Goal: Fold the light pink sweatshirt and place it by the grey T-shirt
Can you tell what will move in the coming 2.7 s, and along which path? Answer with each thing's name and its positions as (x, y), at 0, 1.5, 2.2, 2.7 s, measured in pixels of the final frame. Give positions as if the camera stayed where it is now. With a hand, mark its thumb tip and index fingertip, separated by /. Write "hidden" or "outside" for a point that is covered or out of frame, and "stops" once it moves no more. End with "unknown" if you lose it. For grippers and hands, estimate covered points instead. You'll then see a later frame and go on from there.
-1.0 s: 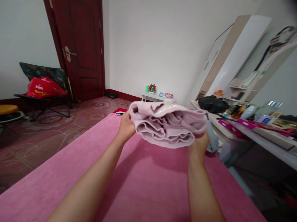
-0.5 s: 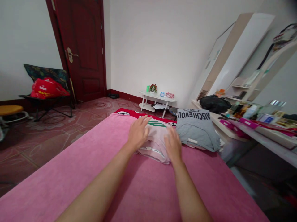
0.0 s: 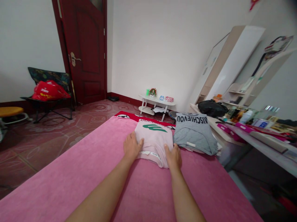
light pink sweatshirt: (154, 142) (206, 171) (217, 192) (215, 191)
left hand: (142, 138)/(136, 132) (203, 186)/(195, 166) outside/(210, 198) (142, 183)/(141, 166)
right hand: (167, 144)/(174, 143) (259, 205)/(253, 175) outside/(271, 216) outside

